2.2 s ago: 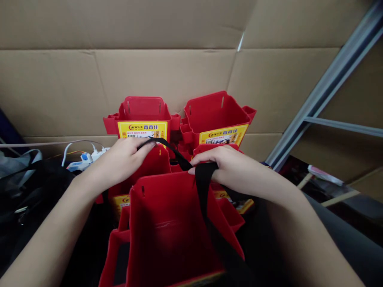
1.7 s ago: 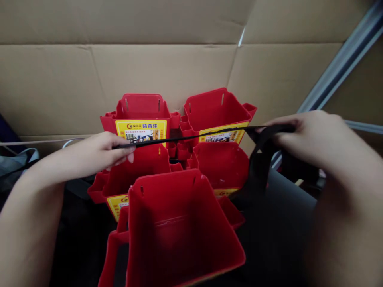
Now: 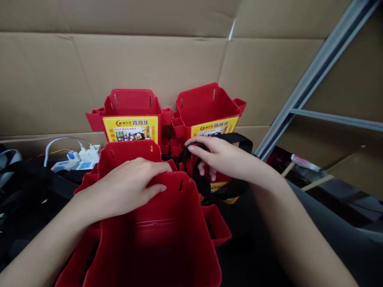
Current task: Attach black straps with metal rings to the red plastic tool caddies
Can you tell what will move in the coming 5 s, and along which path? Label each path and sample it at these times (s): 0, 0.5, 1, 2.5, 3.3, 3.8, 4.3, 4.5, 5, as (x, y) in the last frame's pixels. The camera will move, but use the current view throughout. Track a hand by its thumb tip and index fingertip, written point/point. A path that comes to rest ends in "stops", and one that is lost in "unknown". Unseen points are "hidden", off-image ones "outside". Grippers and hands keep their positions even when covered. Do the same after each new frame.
black strap with metal rings: (206, 171) (208, 180) (199, 170) (223, 143) stops
red plastic tool caddy: (157, 230) (155, 231) (155, 232) (150, 236) stops
left hand: (161, 184)/(170, 183) (167, 186)/(173, 175) (170, 161)/(171, 157) (166, 186)/(170, 187) (166, 185)/(169, 187) (166, 183)/(170, 183) (165, 184)/(170, 185) (165, 185)/(170, 186) (166, 187)/(171, 187)
right hand: (189, 147)/(184, 146) (188, 167)/(178, 152) (179, 149)/(180, 145) (184, 181)/(177, 187) (185, 180)/(180, 188) (183, 175)/(180, 185) (184, 178)/(177, 188) (185, 179)/(176, 184) (183, 179)/(177, 183)

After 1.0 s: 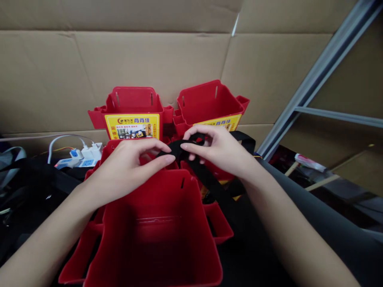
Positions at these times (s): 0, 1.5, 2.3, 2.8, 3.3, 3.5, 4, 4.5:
black strap with metal rings: (200, 167) (225, 140) stops
left hand: (172, 158)/(173, 154) (167, 183)/(171, 184) (167, 182)/(171, 184) (167, 179)/(171, 180) (166, 181)/(171, 182) (166, 182)/(171, 183) (167, 184)/(172, 184) (170, 183)/(173, 185)
right hand: (181, 146)/(182, 143) (185, 178)/(179, 184) (186, 177)/(182, 185) (184, 173)/(181, 182) (185, 175)/(178, 185) (186, 176)/(177, 181) (184, 176)/(178, 180) (184, 178)/(178, 180)

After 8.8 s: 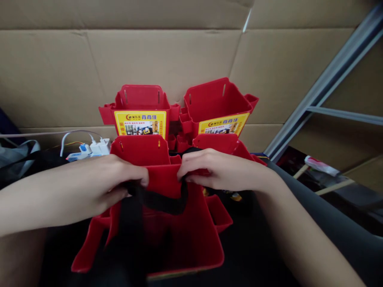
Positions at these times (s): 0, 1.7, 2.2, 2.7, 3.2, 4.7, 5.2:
black strap with metal rings: (162, 203) (181, 208) (164, 184) (149, 163) (158, 150) (196, 156) (185, 157)
red plastic tool caddy: (163, 220) (163, 220) (163, 220) (178, 225) (184, 228) stops
left hand: (125, 187)/(143, 192) (132, 189)/(134, 191) unknown

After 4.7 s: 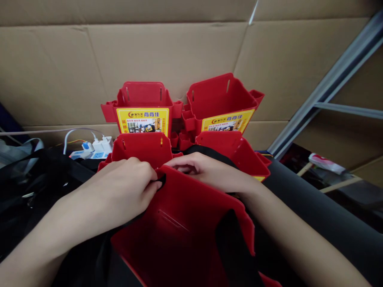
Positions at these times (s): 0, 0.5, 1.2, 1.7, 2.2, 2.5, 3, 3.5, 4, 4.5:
black strap with metal rings: (200, 153) (189, 154) (180, 159) (195, 211) (193, 154) (200, 208) (203, 204) (198, 199) (201, 155) (203, 150)
red plastic tool caddy: (187, 230) (187, 228) (185, 227) (186, 230) (186, 229) (187, 230) (186, 231) (183, 233) (170, 235) (172, 224)
left hand: (155, 181)/(145, 195) (155, 188)/(143, 198) (153, 184)/(144, 190) (176, 205)/(166, 199) (161, 195)/(177, 200) (156, 200)/(185, 200) (175, 188)/(182, 190) (175, 189)/(184, 182) (159, 189)/(159, 191) (199, 133)/(197, 119)
right hand: (175, 178)/(156, 173) (199, 142)/(195, 143) (188, 151)/(187, 153) (180, 169)/(161, 162) (203, 145)/(201, 146) (179, 169)/(168, 168) (181, 166)/(171, 167) (187, 152)/(182, 155) (227, 135)/(212, 136) (201, 125)/(181, 124)

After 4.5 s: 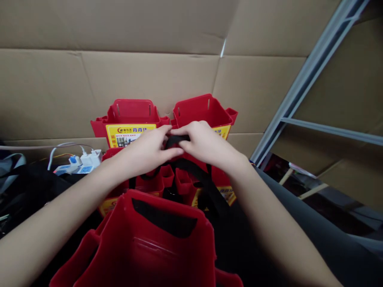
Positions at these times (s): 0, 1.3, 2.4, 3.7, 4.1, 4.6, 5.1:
black strap with metal rings: (186, 163) (155, 168) (163, 173) (185, 168) (192, 165) (192, 167) (186, 171)
left hand: (180, 149)/(179, 136) (141, 132)/(143, 142) (163, 150)/(164, 143) (158, 136)/(169, 140) (156, 138)/(155, 154) (157, 138)/(157, 153) (164, 147)/(159, 150)
right hand: (183, 141)/(166, 140) (184, 166)/(176, 158) (170, 155)/(166, 135) (165, 151)/(164, 144) (175, 140)/(172, 136) (173, 142)/(171, 140) (170, 148)/(169, 144)

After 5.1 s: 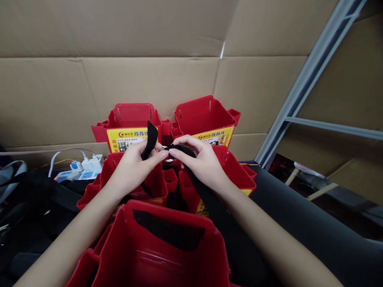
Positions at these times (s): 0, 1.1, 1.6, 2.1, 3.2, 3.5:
black strap with metal rings: (191, 175) (182, 171) (172, 170) (167, 167) (165, 164) (169, 174)
left hand: (167, 151)/(162, 154) (171, 163)/(174, 164) (160, 156)/(160, 156) (158, 152)/(158, 148) (158, 158)/(158, 158) (153, 156)/(157, 154)
right hand: (173, 151)/(172, 147) (178, 153)/(165, 149) (170, 149)/(159, 140) (167, 153)/(160, 145) (168, 155)/(163, 151) (198, 128)/(198, 127)

